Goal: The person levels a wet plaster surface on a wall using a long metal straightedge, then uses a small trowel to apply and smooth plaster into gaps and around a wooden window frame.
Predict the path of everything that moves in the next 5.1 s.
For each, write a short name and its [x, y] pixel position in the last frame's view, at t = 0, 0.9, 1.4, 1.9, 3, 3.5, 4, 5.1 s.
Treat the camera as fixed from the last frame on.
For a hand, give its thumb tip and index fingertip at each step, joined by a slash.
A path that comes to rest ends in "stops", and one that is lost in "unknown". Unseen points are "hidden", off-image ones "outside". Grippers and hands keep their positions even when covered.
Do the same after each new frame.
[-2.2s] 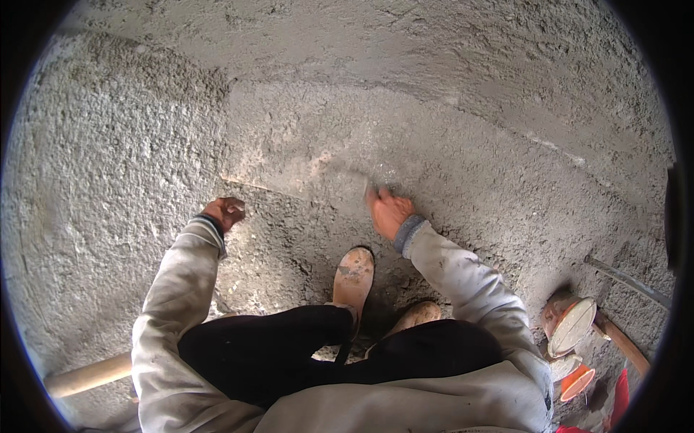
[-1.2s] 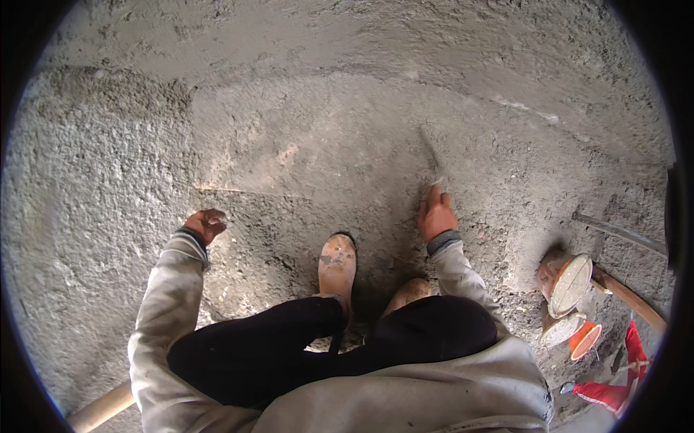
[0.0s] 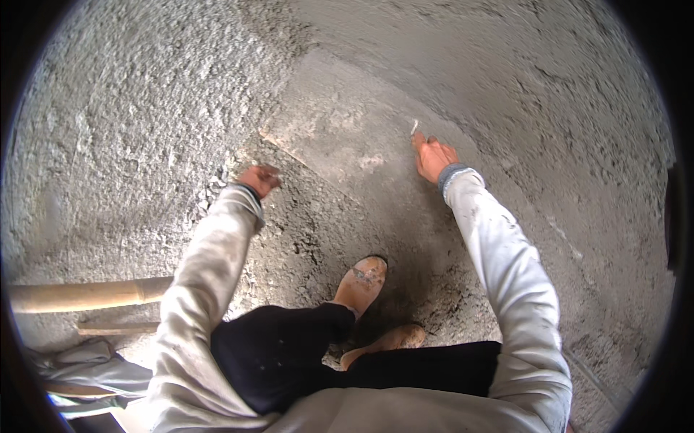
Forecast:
steel trowel with wooden handle: [412, 127] [296, 163] [360, 184] [413, 162] [397, 213] [456, 345] [482, 425] [505, 381]
left hand: [285, 182]/[285, 171] [273, 224]/[273, 216] [288, 206]/[292, 198] [292, 207]/[295, 204] [392, 134]/[393, 141] [409, 105]/[407, 108] [454, 135]/[453, 137] [514, 368]/[507, 362]
right hand: [428, 157]/[426, 139] [313, 188]/[304, 172] [378, 205]/[372, 184] [406, 201]/[411, 183] [413, 229]/[407, 214] [537, 306]/[544, 300] [459, 422]/[462, 425] [491, 384]/[490, 385]

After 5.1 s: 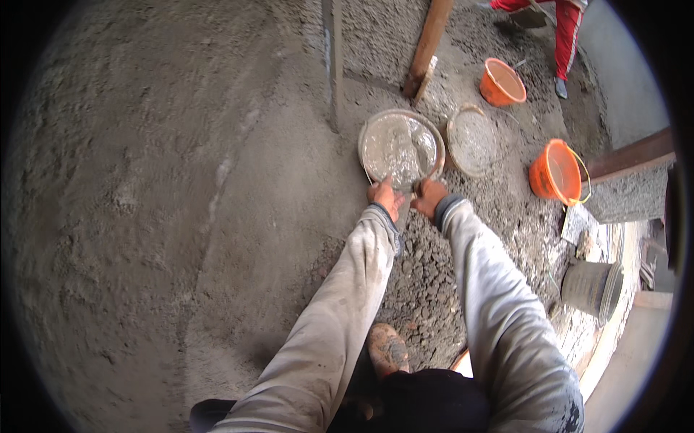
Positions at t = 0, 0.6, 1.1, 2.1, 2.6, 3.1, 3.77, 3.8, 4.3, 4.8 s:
steel trowel with wooden handle: [410, 179] [392, 208] [367, 223] [372, 221] [369, 175] [379, 215] [364, 237] [363, 236] [441, 239] [262, 249]
mortar-coated orange bucket with wire handle: [401, 150] [355, 205] [353, 213] [352, 209] [354, 208] [347, 210] stops
left hand: [389, 177]/[389, 183] [319, 226]/[320, 226] [321, 239]/[321, 237] [317, 225]/[316, 221] [314, 225]/[313, 220] [312, 229]/[310, 224] [302, 249]/[296, 241] [291, 254]/[284, 241] [185, 329]/[184, 318] [191, 360]/[188, 349]
right hand: [417, 202]/[422, 197] [413, 241]/[410, 229] [395, 221]/[379, 226] [392, 238]/[391, 229] [397, 177]/[396, 171] [414, 241]/[403, 227] [370, 271]/[374, 265] [366, 271]/[370, 264] [424, 232]/[447, 216] [304, 291]/[294, 274]

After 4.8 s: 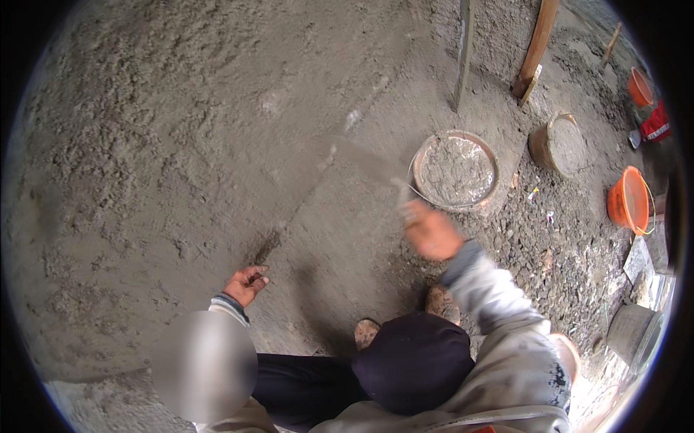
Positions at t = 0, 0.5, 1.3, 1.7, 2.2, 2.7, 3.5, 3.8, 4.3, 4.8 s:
steel trowel with wooden handle: [385, 176] [473, 188] [468, 134] [429, 189] [459, 189] [462, 166] [447, 151] [458, 188] [460, 178] [348, 140]
left hand: [266, 280]/[266, 270] [291, 265]/[292, 254] [253, 276]/[252, 265] [251, 293]/[251, 282] [270, 274]/[272, 263] [266, 267]/[265, 256] [248, 321]/[246, 310] [264, 276]/[264, 261] [258, 287]/[257, 273] [246, 311]/[244, 299]
right hand: [413, 223]/[408, 207] [486, 197]/[486, 202] [416, 131]/[429, 128] [429, 228]/[430, 212] [470, 201]/[468, 205] [454, 183]/[451, 177] [454, 177]/[451, 163] [466, 198]/[470, 203] [466, 201]/[461, 196] [346, 136]/[352, 131]

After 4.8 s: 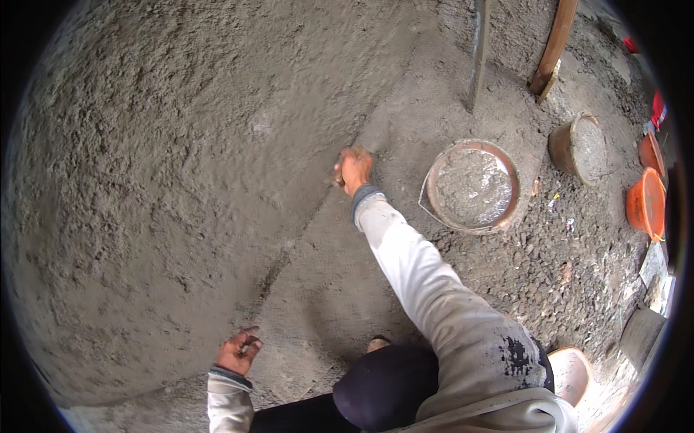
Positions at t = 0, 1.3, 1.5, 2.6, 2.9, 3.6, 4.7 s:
steel trowel with wooden handle: [345, 162] [465, 206] [406, 190] [485, 200] [475, 208] [436, 165] [516, 176]
left hand: [257, 348]/[254, 335] [267, 332]/[264, 317] [264, 351]/[261, 336] [261, 345]/[258, 327] [259, 345]/[256, 328] [256, 352]/[252, 335] [257, 342]/[252, 326]
right hand: [341, 159]/[348, 151] [466, 230]/[461, 224] [372, 212]/[383, 199] [505, 214]/[501, 216] [482, 224]/[475, 218] [442, 205]/[437, 186] [477, 163]/[487, 158]

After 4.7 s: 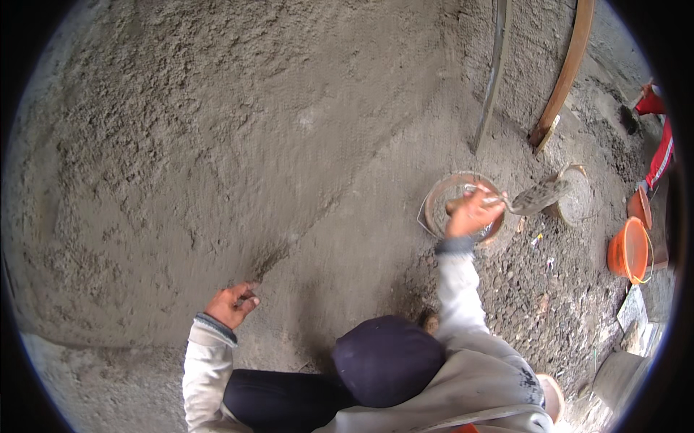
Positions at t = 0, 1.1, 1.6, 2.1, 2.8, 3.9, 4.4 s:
steel trowel with wooden handle: [514, 202] [475, 220] [546, 202] [402, 195] [474, 229] [477, 195] [474, 223]
left hand: [256, 301]/[254, 286] [264, 291]/[264, 276] [262, 290]/[262, 275] [258, 297]/[257, 283] [271, 284]/[270, 272] [267, 286]/[268, 273] [253, 288]/[254, 275]
right hand: [484, 186]/[493, 185] [489, 250]/[484, 244] [521, 214]/[529, 198] [421, 237]/[416, 221] [482, 252]/[478, 250] [492, 225]/[491, 203] [481, 234]/[479, 231]

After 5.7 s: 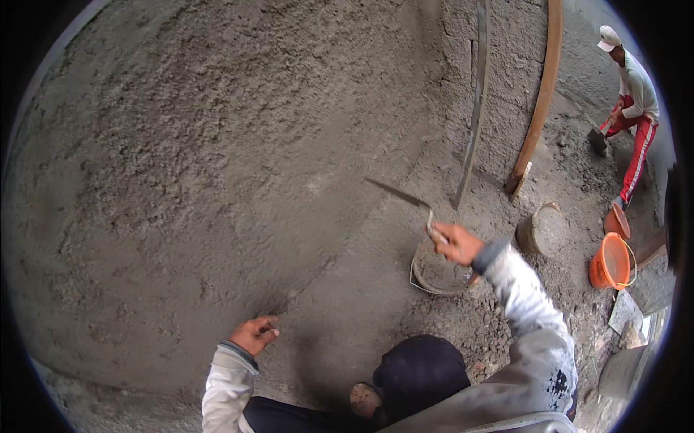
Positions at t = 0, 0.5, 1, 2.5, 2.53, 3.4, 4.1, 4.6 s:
steel trowel with wooden handle: [418, 208] [482, 241] [471, 285] [406, 107] [405, 137] [478, 272] stops
left hand: [280, 329]/[279, 316] [298, 321]/[299, 309] [291, 332]/[281, 320] [376, 283]/[372, 264] [375, 286]/[372, 266] [427, 261]/[426, 253] [431, 228]/[430, 226] [582, 213]/[574, 221]
right hand: [445, 242]/[443, 233] [494, 263]/[493, 252] [486, 285]/[479, 286] [449, 145]/[442, 129] [439, 172]/[428, 159] [529, 296]/[526, 281] [610, 254]/[609, 250] [599, 277]/[597, 273]

